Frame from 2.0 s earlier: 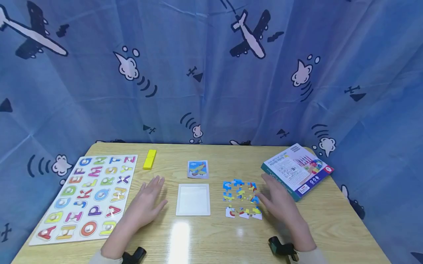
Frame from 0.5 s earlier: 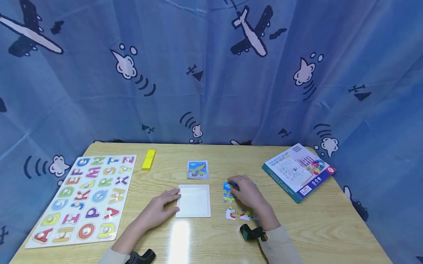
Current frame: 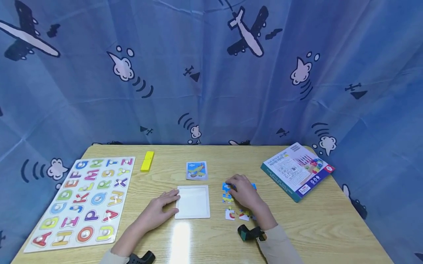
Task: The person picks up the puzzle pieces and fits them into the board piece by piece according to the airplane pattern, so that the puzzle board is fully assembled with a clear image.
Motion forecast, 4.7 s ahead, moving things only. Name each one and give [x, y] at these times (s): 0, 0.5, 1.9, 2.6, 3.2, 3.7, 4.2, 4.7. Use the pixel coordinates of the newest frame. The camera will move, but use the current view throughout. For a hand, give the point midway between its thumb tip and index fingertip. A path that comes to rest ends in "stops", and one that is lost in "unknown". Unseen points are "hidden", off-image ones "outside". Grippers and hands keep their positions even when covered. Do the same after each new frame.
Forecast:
blue corner puzzle piece with cloud: [225, 187] [225, 186] [187, 190] stops
right hand: [234, 185] [232, 184] [195, 187] [191, 189] [191, 190] [191, 191] [191, 190] [205, 182]

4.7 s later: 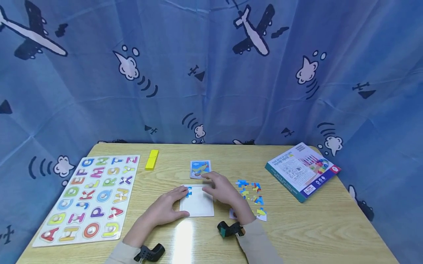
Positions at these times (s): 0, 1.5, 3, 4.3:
blue sky edge puzzle piece: [242, 183] [241, 183] [223, 183] [196, 190]
right hand: [209, 181] [249, 181] [231, 183] [204, 188]

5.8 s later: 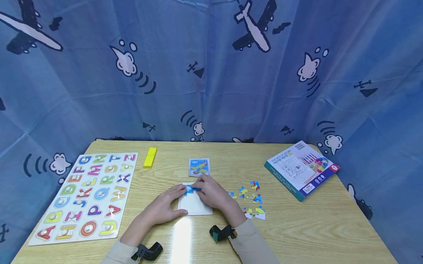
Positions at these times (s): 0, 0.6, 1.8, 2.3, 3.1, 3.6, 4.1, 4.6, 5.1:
blue, red and yellow corner puzzle piece: [254, 186] [254, 186] [254, 186] [254, 186] [255, 185] [255, 185] [254, 185] [242, 183] [222, 188]
right hand: [201, 188] [201, 189] [220, 177] [253, 178] [263, 182] [263, 184] [262, 183] [249, 182] [229, 186]

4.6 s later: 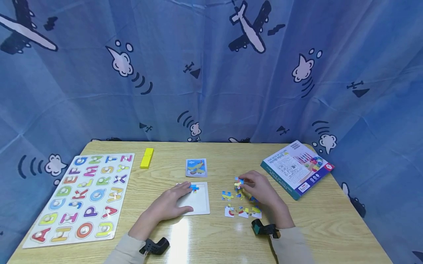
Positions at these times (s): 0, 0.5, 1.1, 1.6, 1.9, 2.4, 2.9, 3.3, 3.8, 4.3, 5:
blue, red and yellow corner puzzle piece: [239, 183] [218, 187] [204, 188] stops
right hand: [246, 182] [225, 186] [211, 185] [207, 187] [207, 187] [208, 188] [208, 187] [208, 187] [216, 183] [232, 187] [235, 196]

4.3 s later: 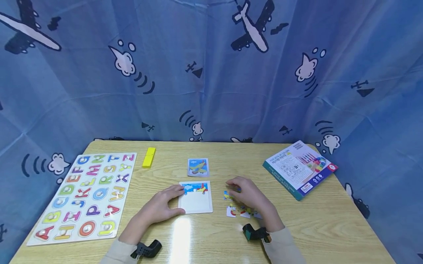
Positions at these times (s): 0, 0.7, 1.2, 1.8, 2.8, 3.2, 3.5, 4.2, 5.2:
yellow and light blue edge puzzle piece: [227, 194] [229, 195] [226, 193] [209, 196] [187, 196] stops
right hand: [234, 187] [237, 196] [234, 193] [216, 195] [194, 195] [194, 195] [195, 196] [195, 195] [198, 194]

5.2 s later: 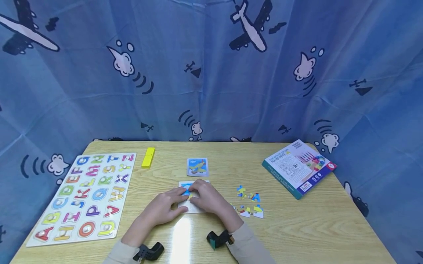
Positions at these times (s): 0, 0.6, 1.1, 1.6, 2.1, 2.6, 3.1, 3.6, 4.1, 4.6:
yellow and blue center puzzle piece: hidden [241, 189] [241, 191] [241, 192] [239, 191] [229, 192] [216, 195] [201, 196] [194, 196] [194, 197]
right hand: [197, 193] [238, 187] [250, 189] [250, 191] [248, 190] [238, 191] [225, 194] [209, 193] [203, 193] [203, 194]

